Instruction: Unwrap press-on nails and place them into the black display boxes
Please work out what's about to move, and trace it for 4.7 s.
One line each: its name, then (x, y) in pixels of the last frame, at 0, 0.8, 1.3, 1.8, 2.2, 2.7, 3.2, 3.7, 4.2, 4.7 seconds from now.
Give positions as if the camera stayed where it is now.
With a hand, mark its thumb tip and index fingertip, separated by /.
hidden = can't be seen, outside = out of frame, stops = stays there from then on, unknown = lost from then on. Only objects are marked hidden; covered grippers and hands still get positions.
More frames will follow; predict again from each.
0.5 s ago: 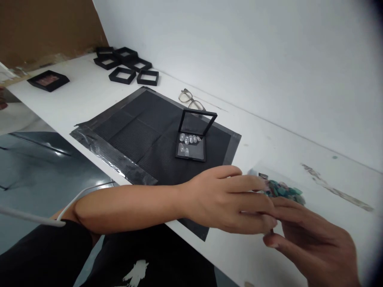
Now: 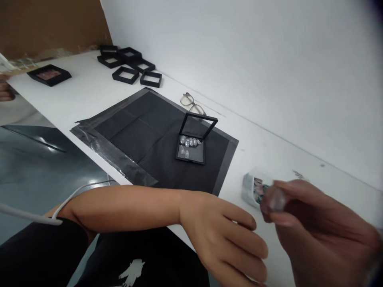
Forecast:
clear plastic tub of press-on nails: (257, 190) (257, 190) (257, 190) (257, 190) (265, 213) (257, 212) (251, 204) (250, 203) (257, 205) (262, 207)
silver glitter press-on nail: (276, 201) (194, 152) (193, 149) stops
left hand: (250, 286)/(242, 286) outside/(231, 261) (256, 275)/(224, 246) (259, 262)/(227, 235) (265, 257)/(251, 235) (258, 244)/(223, 214) (257, 239)/(221, 215) (252, 235)/(217, 203) (257, 225)/(241, 209) (264, 219)/(257, 214)
right hand: (265, 198)/(275, 180) (192, 155)/(193, 150) (198, 155)/(201, 148) unknown

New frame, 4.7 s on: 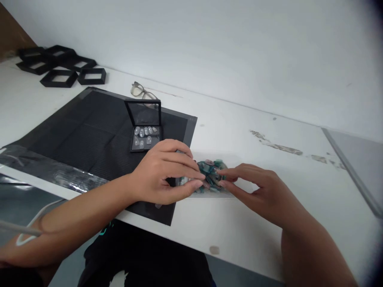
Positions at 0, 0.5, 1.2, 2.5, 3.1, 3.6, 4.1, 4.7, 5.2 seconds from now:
clear plastic tub of press-on nails: (206, 175) (206, 175) (206, 175) (223, 168) (235, 158) stops
silver glitter press-on nail: hidden hidden (205, 177) (206, 187) (208, 207) (223, 246) (216, 226) (208, 204) (186, 130)
left hand: (205, 186)/(202, 184) (201, 209)/(191, 193) (200, 186)/(204, 184) (202, 184)/(197, 188) (204, 203)/(196, 201) (212, 238)/(213, 238) (209, 210)/(197, 202) (201, 199)/(191, 198) (116, 133)/(114, 137)
right hand: (223, 182)/(216, 174) (222, 181)/(215, 174) (224, 183)/(216, 175) (236, 165)/(237, 153) (269, 149)/(272, 147) (225, 268)/(211, 223) (205, 209)/(210, 202) (210, 201)/(199, 190) (178, 139)/(179, 122)

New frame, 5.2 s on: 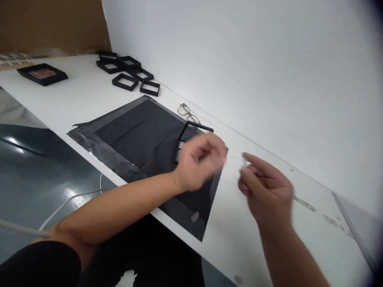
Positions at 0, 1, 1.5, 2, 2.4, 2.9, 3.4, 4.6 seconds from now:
clear plastic tub of press-on nails: (261, 196) (261, 196) (261, 196) (246, 208) (240, 217) (245, 218) (257, 219) (241, 212)
silver glitter press-on nail: (245, 163) (193, 154) stops
left hand: (225, 157)/(219, 159) (176, 107)/(198, 131) (237, 192)/(231, 187) (243, 223)/(228, 200) (241, 233)/(221, 209) (238, 223)/(231, 212) (241, 215)/(246, 212) (240, 231)/(214, 209)
right hand: (238, 168)/(239, 155) (192, 157)/(193, 149) (295, 194)/(304, 183) (271, 202)/(275, 186) (269, 210)/(272, 186) (277, 210)/(281, 187) (281, 214)/(279, 200) (242, 217)/(234, 219)

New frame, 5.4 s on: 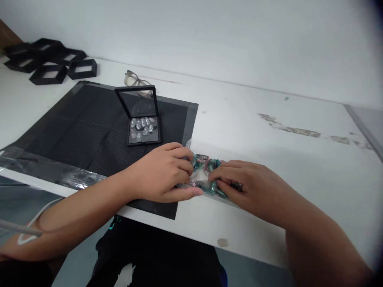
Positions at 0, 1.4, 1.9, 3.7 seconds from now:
clear plastic tub of press-on nails: (208, 175) (212, 174) (213, 175) (218, 179)
silver glitter press-on nail: hidden (237, 166) (243, 173) (240, 171)
left hand: (201, 196)/(185, 185) (198, 209)/(191, 189) (199, 208)/(192, 189) (200, 200)/(193, 186)
right hand: (221, 179)/(212, 185) (244, 167)/(242, 159) (251, 170)/(256, 166) (237, 170)/(242, 178)

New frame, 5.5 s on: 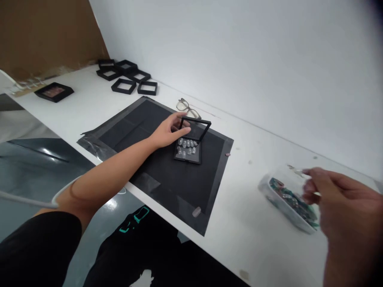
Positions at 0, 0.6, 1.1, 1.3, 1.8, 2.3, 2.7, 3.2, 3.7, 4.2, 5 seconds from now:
open black hinged display box: (190, 141) (198, 151) stops
left hand: (191, 128)/(188, 115) (194, 144)/(194, 143) (195, 145)/(195, 143) (195, 144)/(196, 142) (195, 132)/(199, 139) (193, 129)/(196, 145) (195, 130)/(196, 144) (195, 130)/(198, 142) (195, 131)/(199, 142) (196, 132)/(199, 142) (199, 142)/(199, 142)

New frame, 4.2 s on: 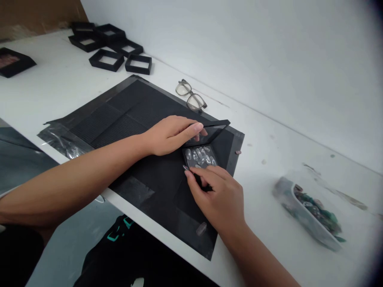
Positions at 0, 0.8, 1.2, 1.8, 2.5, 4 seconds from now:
open black hinged display box: (201, 147) (202, 149) (203, 152) stops
left hand: (205, 123)/(205, 137) (207, 138)/(205, 137) (207, 141)/(207, 139) (205, 140)/(201, 141) (203, 147)/(202, 145) (203, 146)/(201, 144)
right hand: (192, 171)/(189, 171) (216, 157)/(215, 150) (211, 158)/(205, 153) (218, 155)/(212, 151) (209, 173)/(208, 172) (210, 173)/(207, 171)

